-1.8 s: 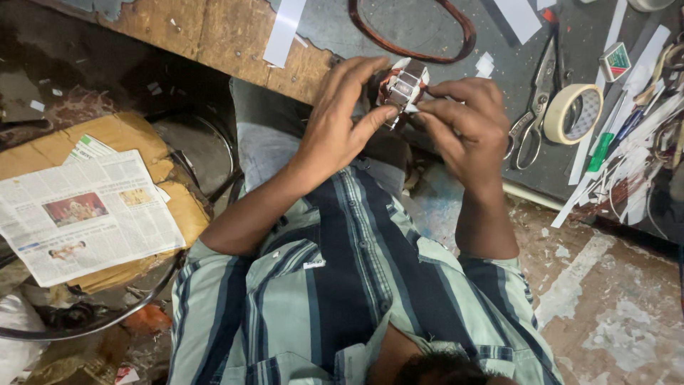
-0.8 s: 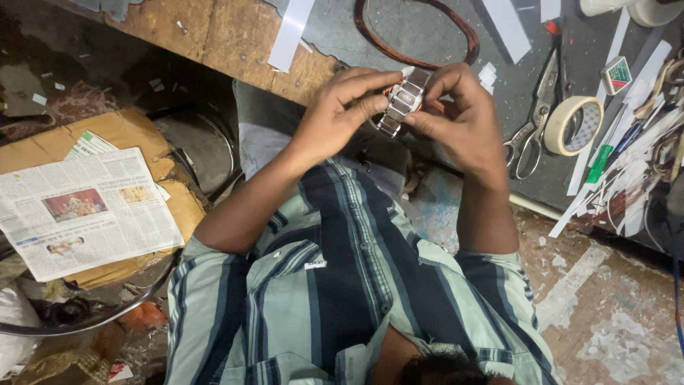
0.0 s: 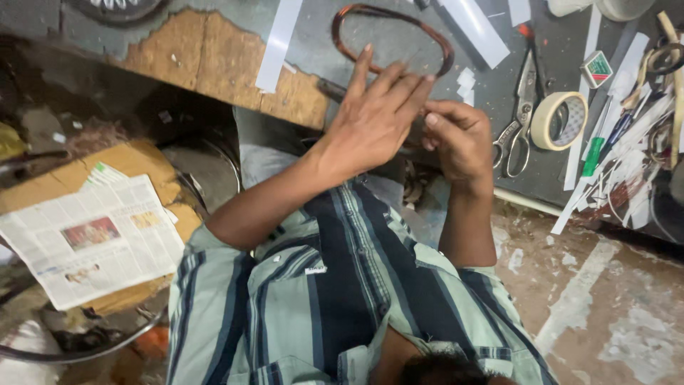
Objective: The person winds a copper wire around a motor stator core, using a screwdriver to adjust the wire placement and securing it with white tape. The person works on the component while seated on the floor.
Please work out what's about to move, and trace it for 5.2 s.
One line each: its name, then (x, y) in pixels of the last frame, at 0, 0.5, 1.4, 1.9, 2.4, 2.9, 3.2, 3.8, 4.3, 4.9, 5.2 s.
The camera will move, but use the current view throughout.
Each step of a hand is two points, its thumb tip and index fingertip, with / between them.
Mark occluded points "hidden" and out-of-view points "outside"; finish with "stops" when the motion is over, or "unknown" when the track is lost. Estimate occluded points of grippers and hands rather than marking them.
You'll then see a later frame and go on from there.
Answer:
motor stator core with shaft: (389, 115) (396, 121) hidden hidden hidden hidden hidden (385, 116) (385, 123) (382, 128) (393, 124)
copper wire coil: (415, 139) (400, 130) (405, 143) (408, 137) (418, 135) (410, 134) (411, 136) (413, 126) (404, 141) (408, 148) (409, 151)
left hand: (413, 118)/(431, 75) (391, 119)/(410, 84) (406, 123)/(420, 104) (402, 119)/(417, 101) (412, 127)/(418, 103) (405, 119)/(416, 101) (405, 120)/(416, 103) (362, 162)/(405, 60) (373, 156)/(405, 92) (371, 164)/(400, 98) (383, 163)/(408, 104)
right hand: (432, 114)/(423, 107) (414, 119)/(407, 113) (425, 139)/(426, 131) (423, 131)/(425, 127) (468, 119)/(472, 120) (431, 133)/(433, 125) (432, 135)/(437, 132) (417, 168)/(438, 93) (382, 158)/(436, 90) (374, 153)/(409, 105) (373, 169)/(427, 101)

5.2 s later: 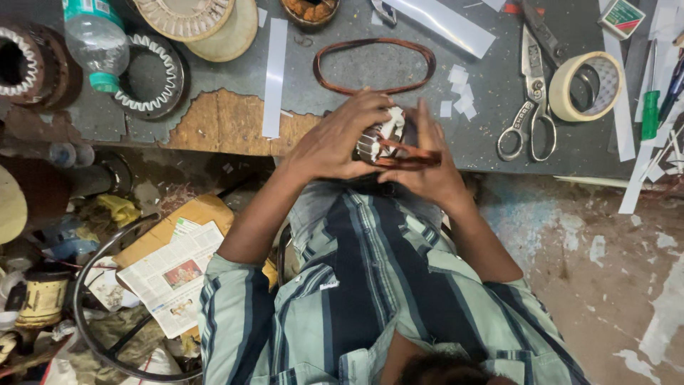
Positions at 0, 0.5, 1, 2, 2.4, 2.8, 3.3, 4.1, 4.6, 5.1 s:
motor stator core with shaft: (379, 136) (367, 125) (367, 125) (365, 128) (363, 128) (359, 128) (360, 128) (364, 130) (356, 118) (356, 118)
copper wire coil: (410, 156) (413, 176) (385, 173) (356, 173) (351, 171) (351, 171) (350, 167) (356, 152) (349, 155) (349, 155)
small white insulation piece: hidden hidden hidden hidden hidden hidden hidden hidden (430, 113) (394, 182)
left hand: (384, 173)/(388, 115) (404, 166)/(416, 137) (393, 186)/(389, 183) (354, 168)/(362, 156) (351, 167)/(360, 160) (355, 165)/(361, 157) (346, 162)/(353, 151) (351, 153)/(343, 138) (343, 199)/(330, 181) (388, 190)/(390, 187)
right hand: (379, 180)/(416, 106) (402, 186)/(419, 140) (390, 168)/(384, 149) (382, 163)/(383, 159) (382, 171)/(381, 157) (375, 172)/(378, 159) (379, 173)/(379, 159) (391, 160)/(387, 152) (413, 167)/(426, 126) (397, 193)/(398, 179)

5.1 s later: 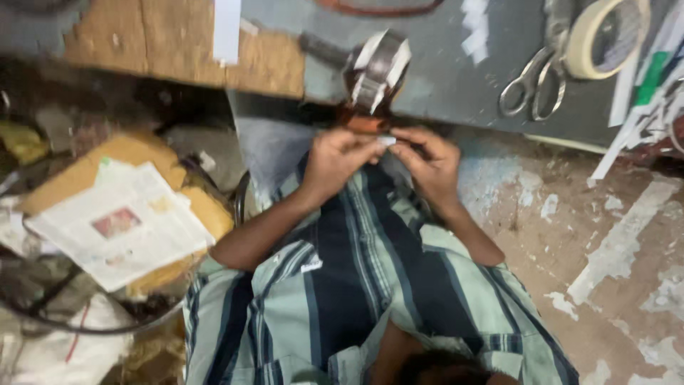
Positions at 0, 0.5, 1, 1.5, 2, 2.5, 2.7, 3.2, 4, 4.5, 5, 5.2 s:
motor stator core with shaft: (377, 71) (377, 71) (377, 71) (346, 43) (360, 39) (375, 46) (373, 46) (372, 63) (389, 73) stops
copper wire coil: (364, 122) (364, 122) (364, 122) (338, 75) (347, 80) (363, 89) (364, 93) (363, 103) (394, 83) (392, 80) (391, 77) (384, 79)
small white insulation piece: (387, 140) (388, 138) (372, 121) (361, 82) hidden hidden hidden hidden hidden hidden hidden hidden
left hand: (378, 148)/(380, 144) (381, 149)/(384, 128) (343, 119)/(344, 117) (333, 70)/(335, 58) (336, 80)/(327, 63) (340, 79)/(339, 70) (341, 96)/(336, 79) (352, 99)/(344, 66) (374, 96)/(388, 70) (365, 99)/(384, 70) (368, 95)/(377, 72) (368, 83)/(370, 67)
right hand: (391, 154)/(394, 138) (393, 141)/(396, 133) (380, 125)/(384, 120) (379, 81)/(368, 85) (379, 87)/(378, 92) (389, 89)/(412, 62) (388, 89)/(408, 64) (398, 98)/(401, 91) (407, 88)/(412, 80) (402, 88)/(408, 75) (400, 86)/(406, 75) (401, 82)/(409, 71)

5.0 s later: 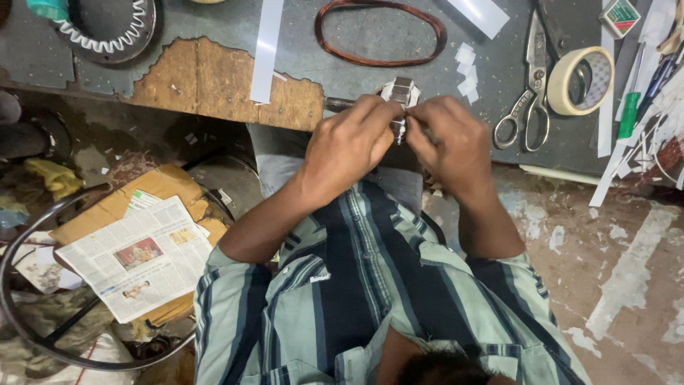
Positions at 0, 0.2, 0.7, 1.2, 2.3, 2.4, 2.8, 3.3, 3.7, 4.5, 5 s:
copper wire coil: (404, 111) (397, 113) (394, 112) (393, 112) (385, 108) (385, 108) (387, 103) (388, 105) (389, 112) (390, 115) hidden
left hand: (384, 127)/(392, 108) (385, 117)/(386, 105) (379, 117)/(377, 103) (379, 118)/(375, 105) (374, 111)/(372, 99) (372, 119)/(372, 105) (369, 112)/(369, 97) (372, 112)/(369, 100) (372, 121)/(371, 110) (373, 123)/(376, 111) (349, 137)/(345, 100)
right hand: (411, 121)/(416, 112) (411, 118)/(418, 108) (408, 120)/(414, 111) (406, 121)/(413, 113) (400, 118)/(405, 109) (401, 120)/(407, 109) (401, 115)/(405, 105) (404, 116)/(409, 109) (405, 120)/(408, 118) (404, 124)/(410, 117) (446, 107)/(459, 78)

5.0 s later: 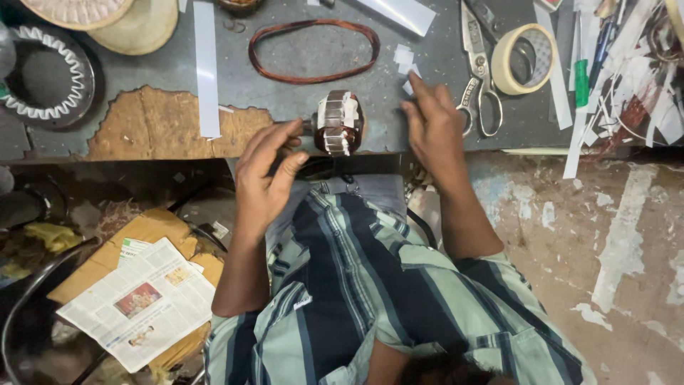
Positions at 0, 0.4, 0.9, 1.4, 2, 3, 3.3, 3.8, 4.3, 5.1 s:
motor stator core with shaft: (338, 123) (338, 123) (338, 123) (338, 123) (346, 118) (341, 121) (351, 116) stops
small white insulation piece: (409, 88) (388, 135) (364, 169) (370, 143) (362, 122) hidden hidden hidden hidden hidden
left hand: (306, 154)/(294, 121) (349, 201)/(351, 182) (357, 174)/(359, 153) (337, 159)/(332, 142) (345, 146)/(332, 120) (341, 148)/(324, 120) (344, 140)/(334, 115) (303, 106)/(279, 55) (366, 170)/(306, 131) (331, 140)/(305, 111)
right hand: (403, 103)/(410, 72) (388, 165)/(391, 147) (372, 178)/(372, 160) (380, 143)/(380, 140) (370, 126)/(372, 118) (367, 141)/(371, 112) (364, 139)/(372, 118) (436, 60)/(433, 29) (361, 155)/(368, 82) (376, 123)/(382, 95)

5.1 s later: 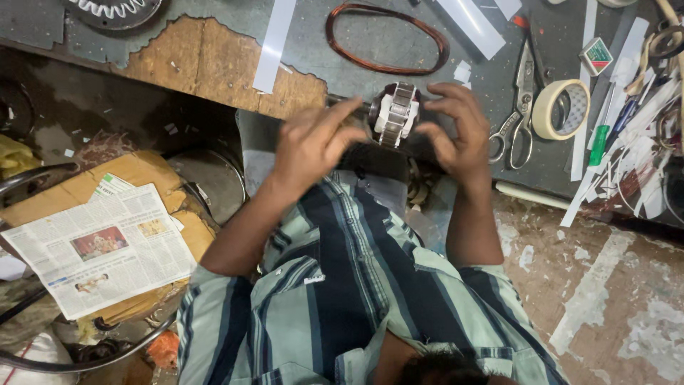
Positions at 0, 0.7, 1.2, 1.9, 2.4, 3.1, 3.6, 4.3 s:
motor stator core with shaft: (395, 114) (396, 113) (396, 121) (395, 115) (395, 121) (393, 114) (380, 108) (379, 108)
green-handled screwdriver: (603, 127) (603, 127) (603, 127) (603, 127) (603, 127) (603, 127) (617, 135) (384, 127)
left hand: (365, 131)/(353, 95) (385, 98)/(396, 75) (384, 90)/(397, 84) (389, 87)/(390, 79) (381, 102)/(396, 76) (250, 114)/(246, 105) (383, 141)/(357, 120) (380, 138)/(357, 110)
right hand: (411, 128)/(428, 104) (419, 107)/(423, 90) (426, 109)/(417, 95) (407, 119)/(418, 90) (401, 127)/(412, 94) (610, 125)/(618, 120) (617, 150)/(623, 141) (424, 156)/(413, 137)

